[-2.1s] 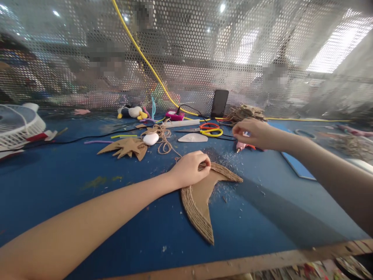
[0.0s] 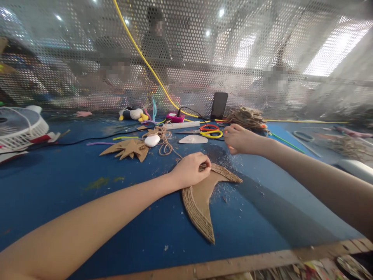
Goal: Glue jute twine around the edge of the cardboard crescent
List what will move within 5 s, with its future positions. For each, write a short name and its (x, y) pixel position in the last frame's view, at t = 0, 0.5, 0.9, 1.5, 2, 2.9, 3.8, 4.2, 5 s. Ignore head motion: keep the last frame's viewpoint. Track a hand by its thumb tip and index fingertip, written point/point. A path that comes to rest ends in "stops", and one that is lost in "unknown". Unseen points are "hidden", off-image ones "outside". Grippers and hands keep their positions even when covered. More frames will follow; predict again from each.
pink hot glue gun: (232, 148) (241, 144) (242, 141) (238, 141) (229, 139) stops
right hand: (231, 145)/(232, 146) (242, 137)/(242, 138) (252, 139)/(251, 139) (247, 139)/(246, 139) (240, 140)/(239, 142) (231, 153)/(232, 153) (234, 154)/(235, 155) (233, 156)/(233, 157) (244, 162)/(242, 165)

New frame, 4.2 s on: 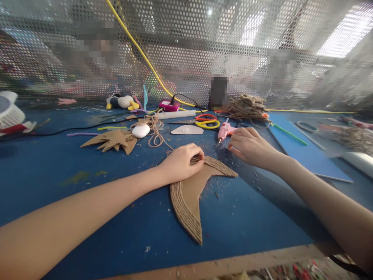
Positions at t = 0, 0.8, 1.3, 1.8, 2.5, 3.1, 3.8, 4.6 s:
right hand: (229, 148)/(229, 149) (240, 156)/(239, 158) (239, 156)/(239, 158) (238, 144)/(237, 144) (235, 146)/(233, 148) (238, 135)/(242, 139) (251, 130)/(245, 133) unknown

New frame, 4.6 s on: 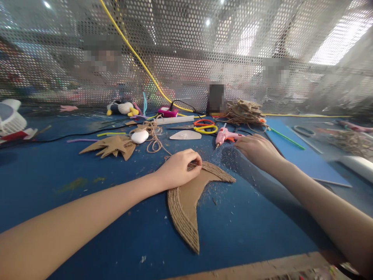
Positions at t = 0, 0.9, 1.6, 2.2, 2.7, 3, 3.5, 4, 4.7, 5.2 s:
twine-edged cardboard crescent: (187, 197) (187, 196) (188, 196) (190, 206) (190, 206) (190, 206) (190, 206) (190, 206) (192, 200) (203, 201)
left hand: (199, 167)/(199, 169) (199, 167)/(200, 168) (199, 166)/(202, 168) (219, 164)/(223, 164) (215, 165)/(213, 168) (204, 154)/(205, 165) (184, 129)/(183, 130) (187, 126)/(185, 128) (190, 173)/(179, 169) (187, 177)/(174, 186)

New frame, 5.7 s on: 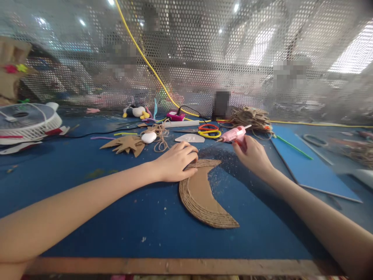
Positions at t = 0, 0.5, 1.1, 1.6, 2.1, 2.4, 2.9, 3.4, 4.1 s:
twine-edged cardboard crescent: (196, 192) (193, 186) (190, 188) stops
pink hot glue gun: (234, 135) (224, 146) (220, 150) (242, 137) (235, 142) (221, 150) (220, 152) (220, 151) (222, 150)
right hand: (235, 144)/(240, 146) (223, 156)/(233, 156) (222, 159)/(232, 160) (238, 147)/(251, 149) (229, 153)/(243, 153) (224, 159)/(234, 160) (226, 158)/(232, 161) (228, 157)/(232, 161) (231, 156)/(234, 160)

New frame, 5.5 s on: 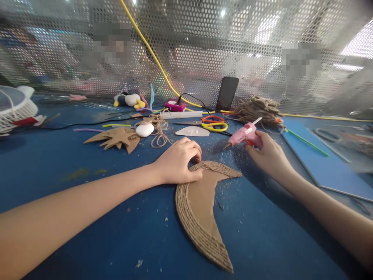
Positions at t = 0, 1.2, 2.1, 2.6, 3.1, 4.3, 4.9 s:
left hand: (200, 170)/(199, 164) (200, 162)/(198, 164) stops
right hand: (245, 144)/(251, 133) (229, 171)/(216, 167) (229, 171)/(222, 169) (227, 172)/(217, 167) (227, 174)/(217, 169) (227, 175)/(213, 168) (226, 176)/(215, 171)

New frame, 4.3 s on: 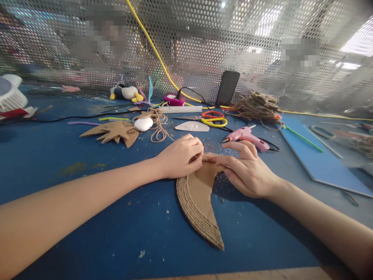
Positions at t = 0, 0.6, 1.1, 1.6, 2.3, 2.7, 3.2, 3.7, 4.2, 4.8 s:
left hand: (200, 157)/(200, 160) (200, 157)/(199, 161) (201, 157)/(199, 160) (202, 158)/(200, 160) (203, 159)/(207, 156) stops
right hand: (227, 169)/(213, 162) (226, 170)/(215, 166) (228, 169)/(217, 165) (232, 165)/(220, 163) (230, 167)/(218, 162) (229, 168)/(216, 165) (230, 155)/(220, 156) (251, 133)/(243, 138) (245, 142)/(237, 141) (252, 136)/(246, 134)

